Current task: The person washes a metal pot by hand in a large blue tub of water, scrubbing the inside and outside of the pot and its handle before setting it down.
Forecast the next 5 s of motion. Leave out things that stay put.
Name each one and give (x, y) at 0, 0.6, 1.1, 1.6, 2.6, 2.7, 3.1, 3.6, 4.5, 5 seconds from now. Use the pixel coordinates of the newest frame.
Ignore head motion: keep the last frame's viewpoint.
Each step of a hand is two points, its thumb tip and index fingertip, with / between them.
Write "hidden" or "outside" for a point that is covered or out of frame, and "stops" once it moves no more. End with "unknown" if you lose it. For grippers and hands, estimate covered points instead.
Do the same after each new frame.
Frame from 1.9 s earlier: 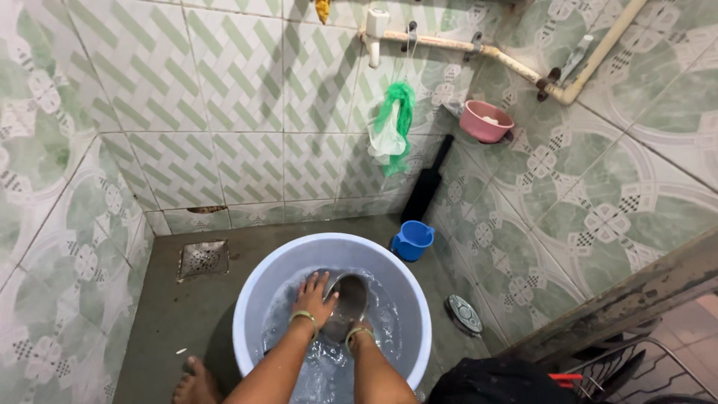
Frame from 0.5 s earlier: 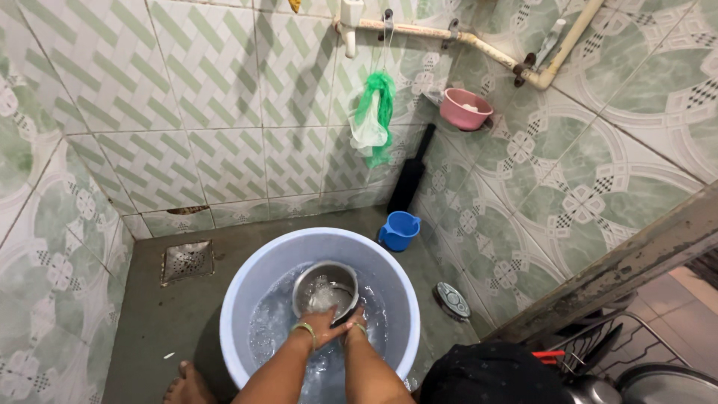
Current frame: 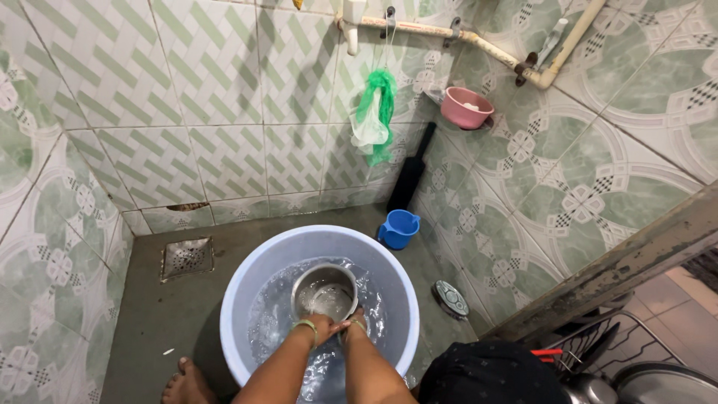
metal pot with black handle: (324, 295) (314, 307) (307, 310) (307, 305) (305, 299) (305, 299) (314, 296) stops
left hand: (350, 322)/(332, 332) (329, 295)/(314, 314) (323, 290)/(320, 277) (336, 299)/(319, 283) (286, 303)/(272, 309) (285, 304)/(273, 306) (291, 299)/(285, 288) (298, 296)/(298, 290) (291, 297)/(291, 292) (288, 297)/(288, 290)
right hand: (363, 301)/(343, 305) (370, 299)/(354, 301) (307, 266)/(305, 277) (362, 288)/(354, 290) (329, 292)/(337, 288) (330, 292)/(335, 292) (381, 302)/(373, 302) (344, 273)/(344, 274) (374, 274)/(362, 275) (377, 283)/(368, 280)

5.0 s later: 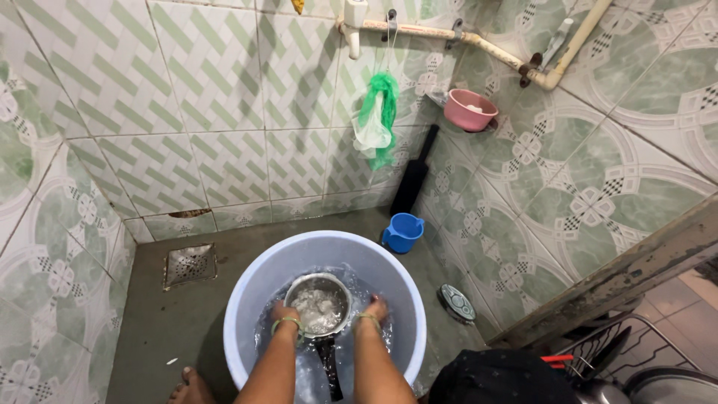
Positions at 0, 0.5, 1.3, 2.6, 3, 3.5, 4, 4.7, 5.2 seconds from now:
metal pot with black handle: (317, 304) (320, 303) (322, 300) (319, 300) (331, 297) (342, 289) (349, 276) (352, 280) (337, 289)
left hand: (291, 304)/(291, 297) (295, 301)/(288, 291) (295, 300)/(293, 290) (308, 308)/(288, 300) (327, 305)/(311, 271) (346, 297)/(346, 267) (299, 271)/(314, 276) (323, 286)/(334, 298) (300, 273)/(312, 286)
right hand: (380, 288)/(371, 286) (342, 268)/(334, 271) (368, 279)/(357, 279) (339, 298)/(350, 289) (349, 310)/(350, 311) (342, 294)/(331, 292) (350, 266)/(336, 261) (351, 261)/(335, 257) (353, 285)/(337, 284)

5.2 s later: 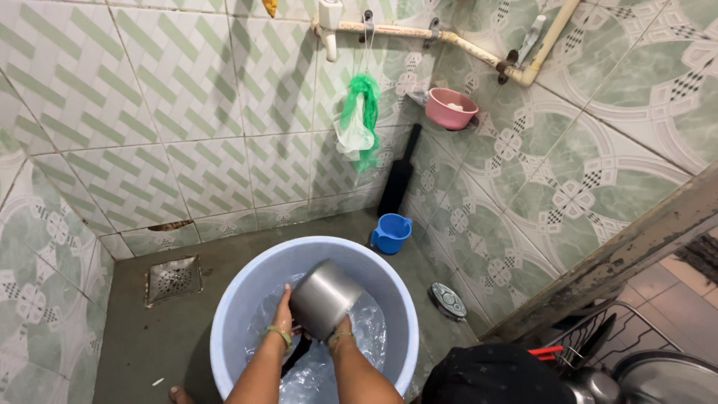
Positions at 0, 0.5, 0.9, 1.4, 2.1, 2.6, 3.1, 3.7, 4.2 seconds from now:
metal pot with black handle: (325, 299) (320, 301) (321, 309) (317, 311) (322, 306) (327, 282) (343, 284) (336, 294) (326, 301)
left hand: (286, 285)/(300, 297) (313, 286)/(285, 275) (325, 304)/(291, 284) (303, 297)/(275, 294) (306, 295)/(276, 307) (329, 305)/(285, 268) (346, 333)/(325, 282) (345, 326)/(320, 274) (329, 307)/(290, 285)
right hand: (342, 294)/(326, 294) (338, 309)/(344, 314) (338, 318)/(340, 325) (341, 318)/(347, 317) (349, 307)/(346, 308) (359, 291)/(336, 280) (347, 278)/(323, 275) (338, 296)/(320, 294) (341, 312)/(329, 315)

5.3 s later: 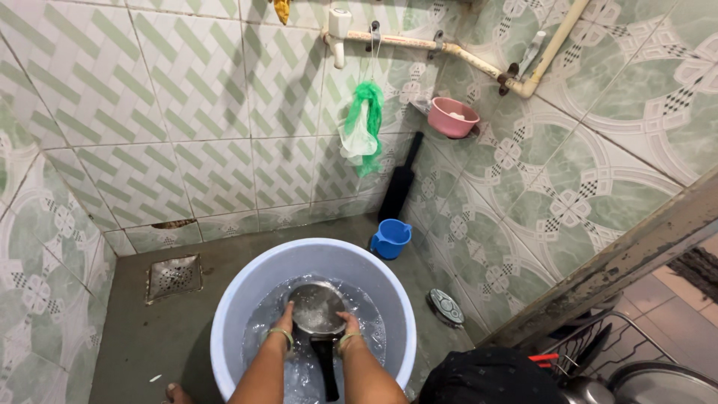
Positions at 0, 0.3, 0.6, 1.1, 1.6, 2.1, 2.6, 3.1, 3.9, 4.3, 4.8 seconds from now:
metal pot with black handle: (316, 311) (302, 307) (303, 298) (295, 247) (268, 261) (312, 270) (322, 294) (318, 304) (317, 313) stops
left hand: (299, 298)/(263, 325) (294, 307)/(265, 326) (294, 307)/(275, 317) (294, 283)/(291, 274) (274, 271)/(288, 253) (287, 278)/(279, 268) (298, 294)/(293, 270) (320, 304)/(307, 276) (316, 301)/(300, 283) (295, 305)/(288, 290) (293, 314)/(288, 318)
right hand: (336, 308)/(325, 311) (324, 294)/(340, 286) (315, 290)/(334, 262) (300, 272)/(301, 220) (266, 294)/(244, 242) (336, 276)/(345, 244) (342, 296)/(336, 294) (320, 320)/(317, 321) (323, 334)/(322, 336) (335, 327)/(330, 327) (342, 310)/(344, 297)

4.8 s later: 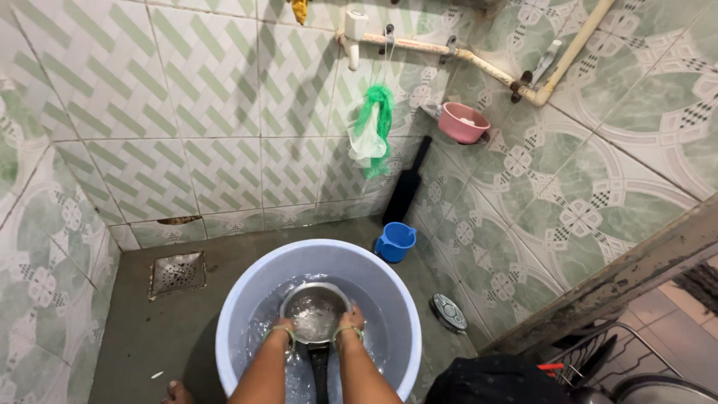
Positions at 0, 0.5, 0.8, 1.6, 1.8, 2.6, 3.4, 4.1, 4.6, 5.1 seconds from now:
metal pot with black handle: (315, 313) (315, 287) (314, 255) (286, 262) (304, 260) (323, 306) (298, 309) (303, 302) (327, 307) (309, 289)
left hand: (296, 311)/(290, 315) (290, 289)/(300, 294) (296, 276)/(310, 276) (284, 275)/(283, 258) (283, 277)/(301, 275) (299, 309)/(294, 313) (335, 311)/(330, 313) (280, 284)/(290, 284) (295, 279)/(315, 285) (266, 277)/(285, 274)
right hand: (345, 310)/(347, 296) (334, 279)/(325, 256) (306, 270)/(287, 253) (263, 289)/(240, 278) (287, 277)/(271, 260) (344, 297)/(338, 278) (365, 296)/(355, 294) (313, 255)/(308, 269) (312, 281)/(318, 263) (347, 263)/(355, 257)

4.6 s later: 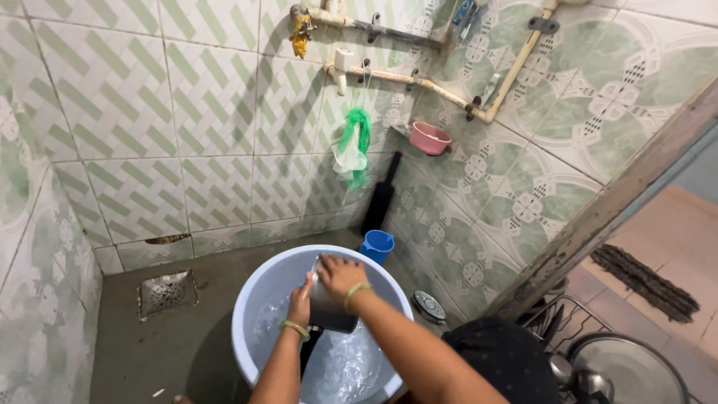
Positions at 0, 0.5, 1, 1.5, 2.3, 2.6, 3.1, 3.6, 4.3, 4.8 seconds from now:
metal pot with black handle: (333, 297) (315, 283) (316, 284) (319, 281) (335, 289) (315, 308) (308, 323) (302, 322) (307, 323) (308, 329)
left hand: (302, 275)/(319, 281) (277, 274)/(291, 273) (278, 275)/(291, 272) (283, 274)/(297, 270) (306, 283)/(315, 289) (300, 281)/(297, 290) (292, 282)/(284, 292) (280, 285)/(274, 298) (277, 282)/(281, 301) (284, 285)/(289, 303)
right hand: (321, 273)/(323, 258) (349, 258)/(353, 254) (312, 261)/(316, 236) (348, 239)/(349, 230) (367, 264)/(355, 266) (343, 274)/(334, 277) (350, 308)/(343, 308) (350, 273)/(350, 275) (274, 346)/(283, 299) (285, 331)/(315, 281)

